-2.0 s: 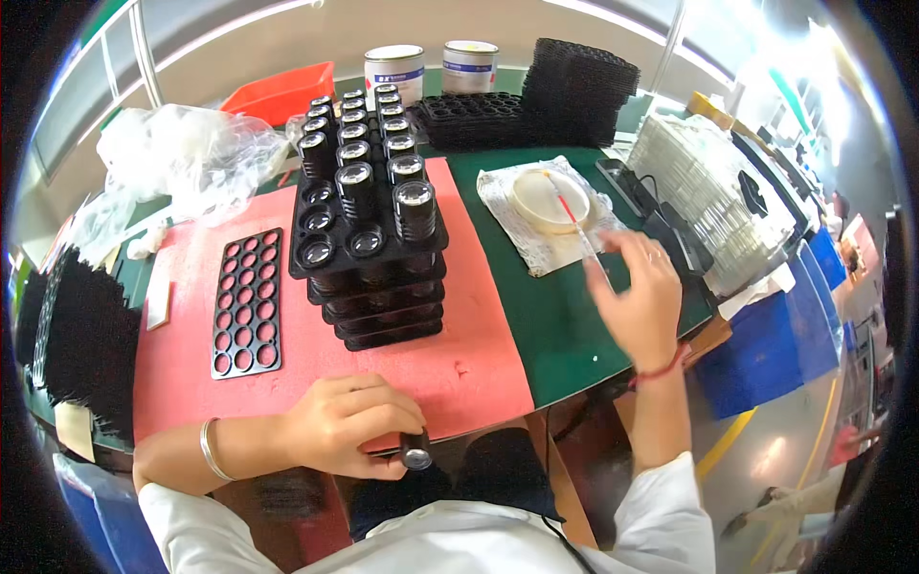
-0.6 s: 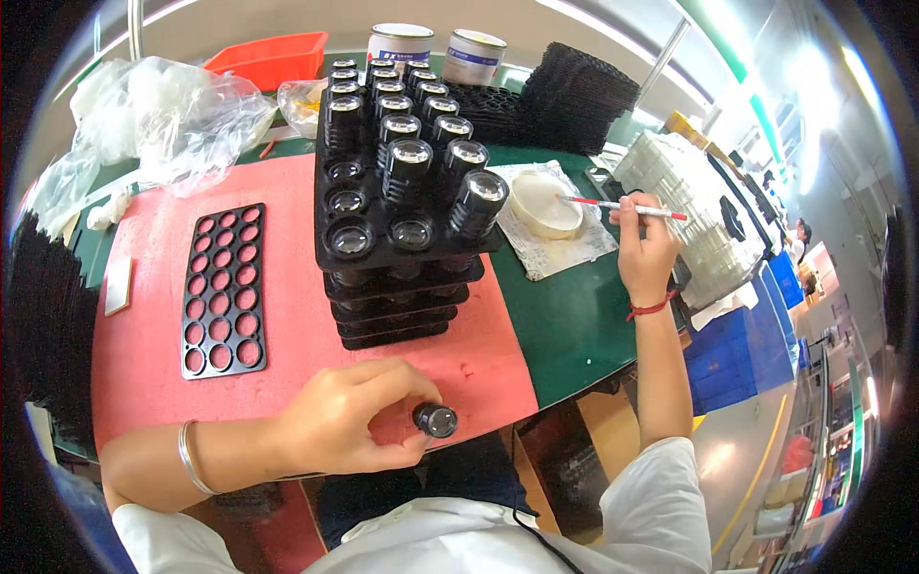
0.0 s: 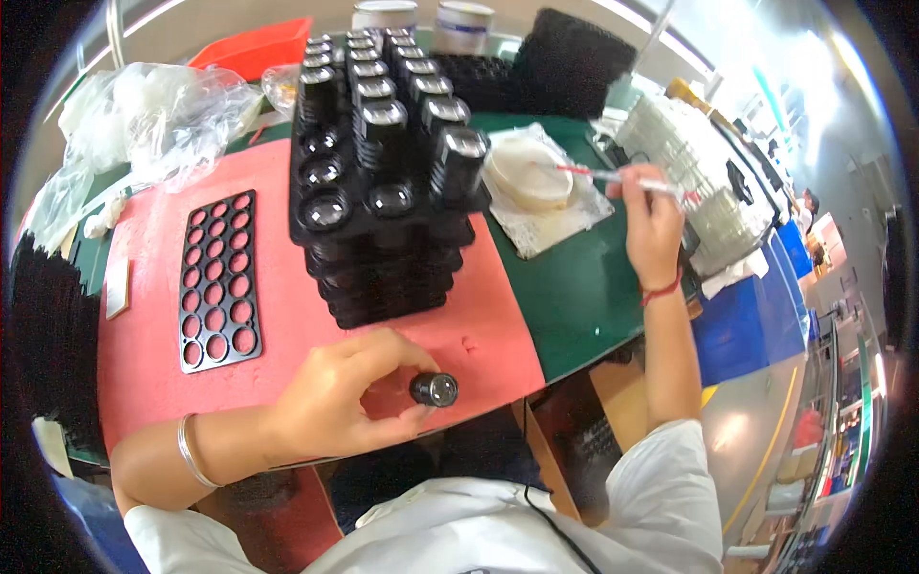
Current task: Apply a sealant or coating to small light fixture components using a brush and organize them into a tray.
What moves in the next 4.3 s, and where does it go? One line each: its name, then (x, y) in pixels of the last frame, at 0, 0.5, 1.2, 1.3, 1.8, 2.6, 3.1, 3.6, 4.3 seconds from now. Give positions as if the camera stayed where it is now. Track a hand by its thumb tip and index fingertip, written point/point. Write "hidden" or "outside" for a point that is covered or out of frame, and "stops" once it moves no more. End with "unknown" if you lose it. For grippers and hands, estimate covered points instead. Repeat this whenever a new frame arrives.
red and silver paintbrush: (617, 178) (629, 215) (642, 268) (620, 301) (561, 337) (557, 335) (575, 335) (599, 343) (585, 343)
black cylindrical light component: (434, 389) (420, 380) (413, 328) (414, 329) (410, 331) (413, 338) (320, 377) (234, 184) hidden
left hand: (419, 405)/(427, 370) (401, 393)/(408, 356) (414, 361)/(403, 339) (419, 360)/(406, 341) (413, 363)/(389, 353) (405, 365)/(416, 340) (329, 440)/(307, 337) (237, 197)/(227, 184) (283, 121)/(264, 99)
right hand: (630, 175)/(625, 179) (660, 147)/(651, 155) (701, 324)/(692, 306) (684, 325)/(676, 324) (665, 340)/(649, 335) (653, 341)/(640, 335) (663, 332)/(651, 335) stops

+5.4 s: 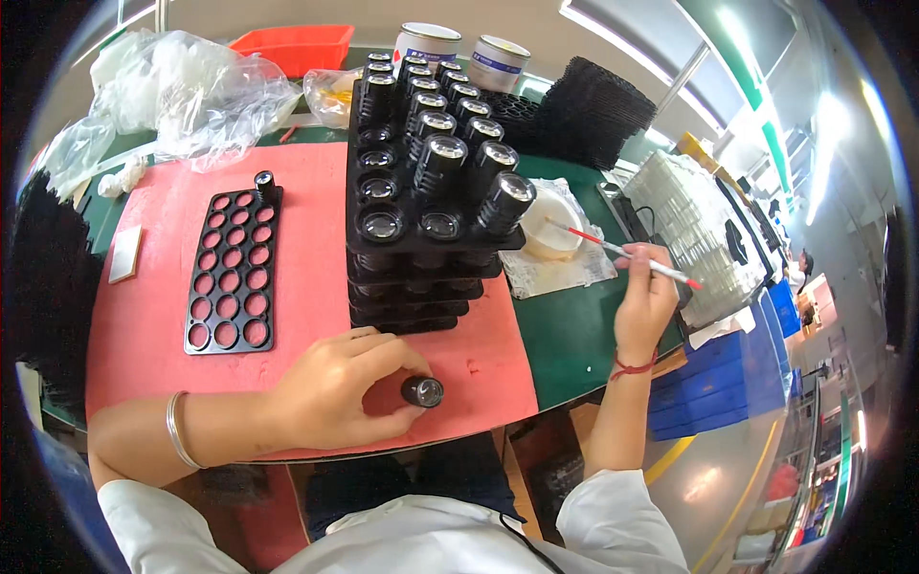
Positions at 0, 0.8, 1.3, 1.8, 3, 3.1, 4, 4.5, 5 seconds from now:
red and silver paintbrush: (622, 253) (580, 387) (568, 390) (572, 364) (576, 360) (577, 362) (635, 261) (629, 286) (643, 275)
black cylindrical light component: (422, 392) (427, 363) (427, 368) (419, 421) (241, 191) stops
black cylindrical light component: (378, 98) (378, 98) (378, 98) (378, 98) (378, 98) (378, 98) (399, 431) (404, 400) (411, 398)
left hand: (409, 409)/(419, 375) (425, 396)/(411, 370) (418, 393)/(425, 366) (397, 449)/(417, 420) (245, 171)/(243, 152) (254, 152)/(252, 134) (387, 435)/(398, 399) (394, 413)/(400, 382) (397, 417)/(401, 381)
right hand: (642, 249)/(628, 251) (665, 394)/(651, 396) (653, 407)/(642, 411) (653, 388)/(641, 390) (655, 372)/(641, 376) (654, 373)/(640, 377) (657, 272)/(644, 265) (651, 292)/(640, 287) (707, 312)/(688, 301)

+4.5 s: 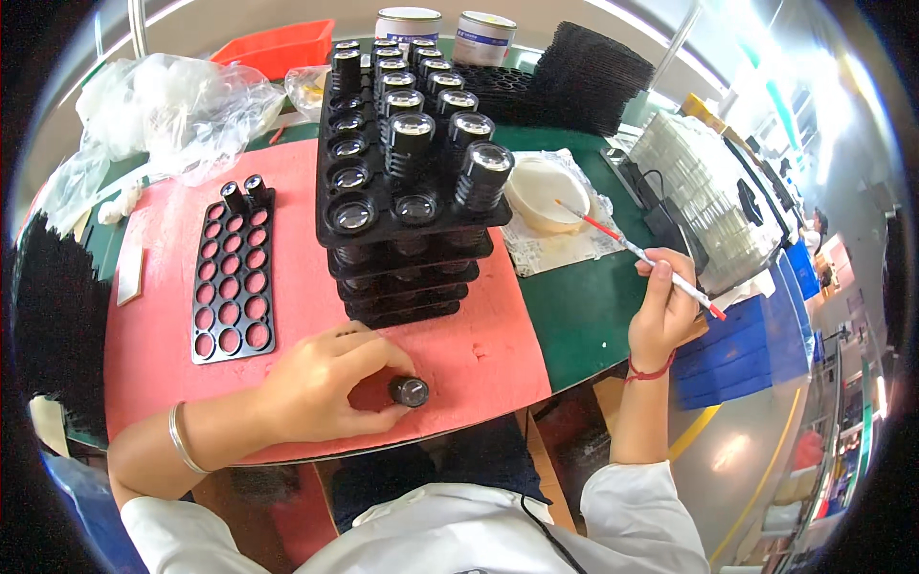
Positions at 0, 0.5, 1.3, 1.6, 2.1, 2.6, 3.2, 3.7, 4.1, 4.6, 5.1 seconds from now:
red and silver paintbrush: (639, 254) (654, 241) (653, 263) (658, 256) (652, 282) (563, 357) (555, 357) (602, 352) (645, 351) (636, 348) (614, 352)
black cylindrical light component: (409, 390) (416, 388) (406, 370) (404, 365) (403, 361) (410, 354) (412, 355) (395, 370) (193, 174) (219, 201) (215, 203)
left hand: (400, 405)/(402, 373) (402, 409)/(403, 372) (405, 402)/(395, 363) (402, 398)/(394, 357) (401, 392)/(392, 354) (406, 384)/(388, 362) (400, 384)/(400, 351) (366, 416)/(367, 354) (195, 195)/(193, 166) (211, 213)/(210, 193) (352, 157)/(322, 125)
right hand: (663, 259)/(650, 254) (724, 277)/(703, 266) (680, 277)/(667, 267) (692, 285)/(679, 273) (716, 324)/(701, 317) (663, 358)/(642, 357) (652, 363)/(633, 360) (669, 348)/(657, 353) stops

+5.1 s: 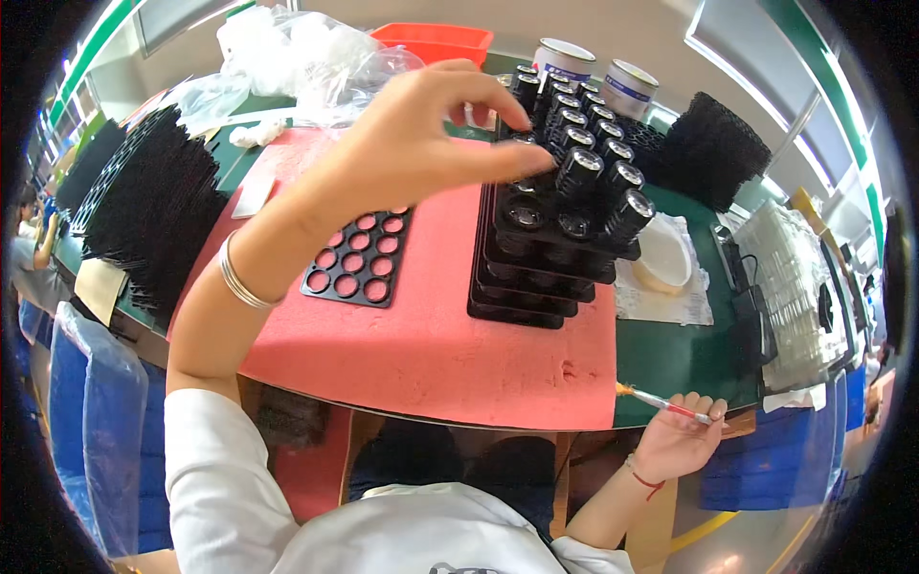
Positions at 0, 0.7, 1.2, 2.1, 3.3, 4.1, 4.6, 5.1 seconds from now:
red and silver paintbrush: (672, 408) (717, 352) (710, 325) (633, 393) (659, 399) (677, 379) (702, 331) (684, 390)
black cylindrical light component: (579, 174) (516, 415) (508, 355) (519, 341) (396, 178) stops
black cylindrical light component: (574, 145) (574, 145) (574, 145) (574, 145) (574, 145) (584, 152) (528, 365) (537, 340)
left hand: (524, 165)/(499, 130) (501, 413)/(530, 384) (499, 376)/(505, 343) (516, 360)/(502, 350) (398, 187)/(386, 175) (558, 184)/(561, 137) (515, 384)/(525, 351) (533, 363)/(521, 351)
right hand: (723, 418)/(713, 418) (743, 405)/(736, 389) (741, 344)/(726, 339) (712, 430)/(695, 422) (723, 422)/(707, 425) (732, 422)/(718, 416) (717, 348)/(712, 340) (739, 423)/(726, 420)

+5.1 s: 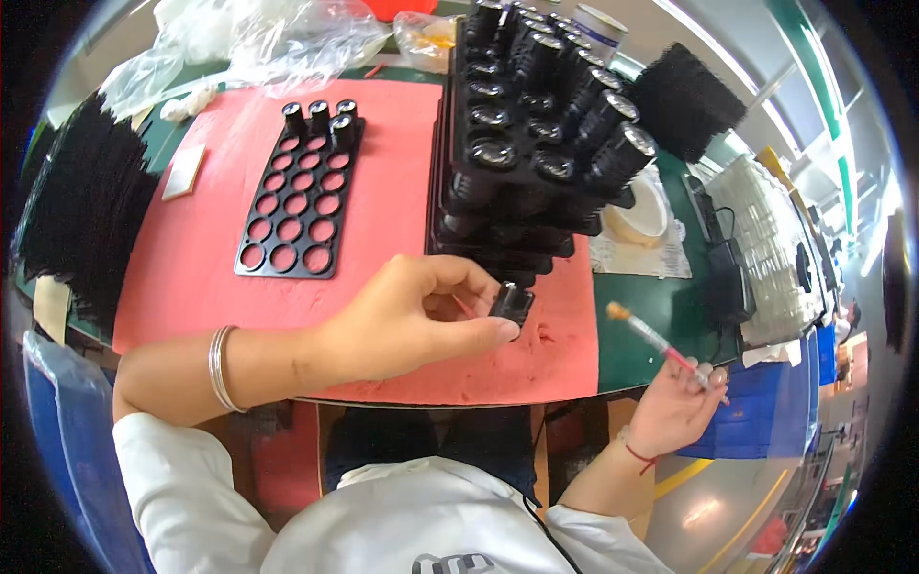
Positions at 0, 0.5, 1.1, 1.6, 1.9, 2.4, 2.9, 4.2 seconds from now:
red and silver paintbrush: (668, 350) (622, 362) (640, 358) (651, 367) (652, 368) (637, 365) (648, 359) (641, 358)
black cylindrical light component: (510, 307) (509, 313) (452, 354) (303, 131) (316, 132) stops
black cylindrical light component: (484, 22) (484, 22) (484, 22) (484, 22) (484, 22) (484, 22) outside (515, 316)
left hand: (508, 335)/(492, 321) (508, 342)/(496, 325) (403, 370)/(442, 329) (307, 149)/(293, 134) (315, 144)/(299, 132) (327, 86)/(309, 73) (475, 18)/outside (506, 348)/(495, 327)
right hand: (728, 385)/(714, 382) (702, 402)/(687, 399) (713, 392)/(695, 393) (709, 388)/(697, 391) (710, 388)/(697, 392) (710, 386)/(695, 388) (730, 386)/(711, 382) (719, 381)/(703, 383)

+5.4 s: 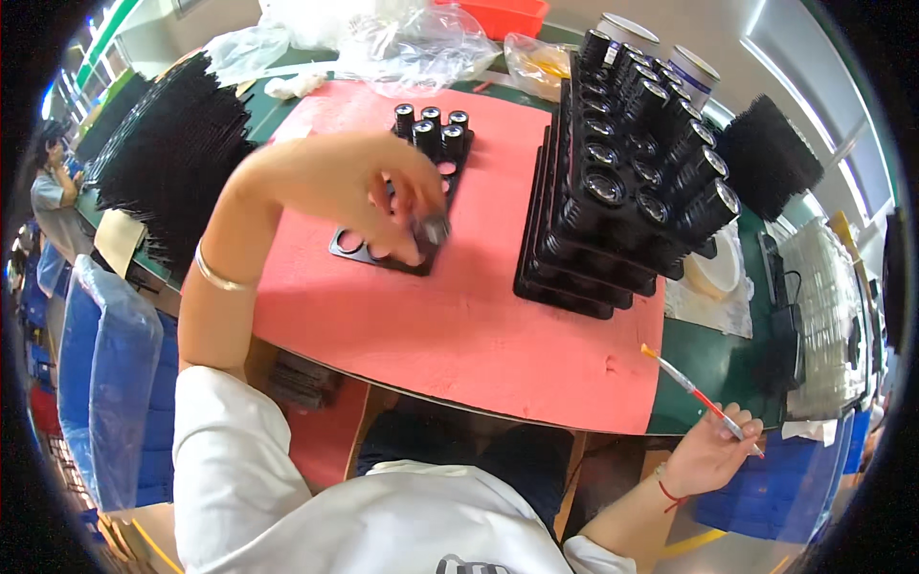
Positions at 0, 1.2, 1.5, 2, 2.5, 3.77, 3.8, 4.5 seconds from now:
red and silver paintbrush: (701, 397) (691, 396) (711, 388) (757, 344) (754, 369) (691, 413) (689, 412) (679, 416)
black cylindrical light component: (429, 230) hidden hidden (402, 133) (402, 133) (402, 133) (402, 133) hidden
black cylindrical light component: (595, 44) (595, 44) (584, 16) (544, 361) (553, 352) (507, 356) (500, 332) (445, 154)
left hand: (402, 248)/(425, 214) (569, 57)/(545, 29) (584, 35)/(568, 4) (523, 366)/(572, 346) (541, 378)/(542, 345) (477, 367)/(516, 343) (472, 343)/(508, 312) (446, 166)/(427, 155)
right hand: (754, 435)/(743, 435) (751, 437)/(738, 433) (764, 437)/(752, 429) (772, 368)/(765, 360) (780, 428)/(778, 414) (746, 443)/(731, 440) stops

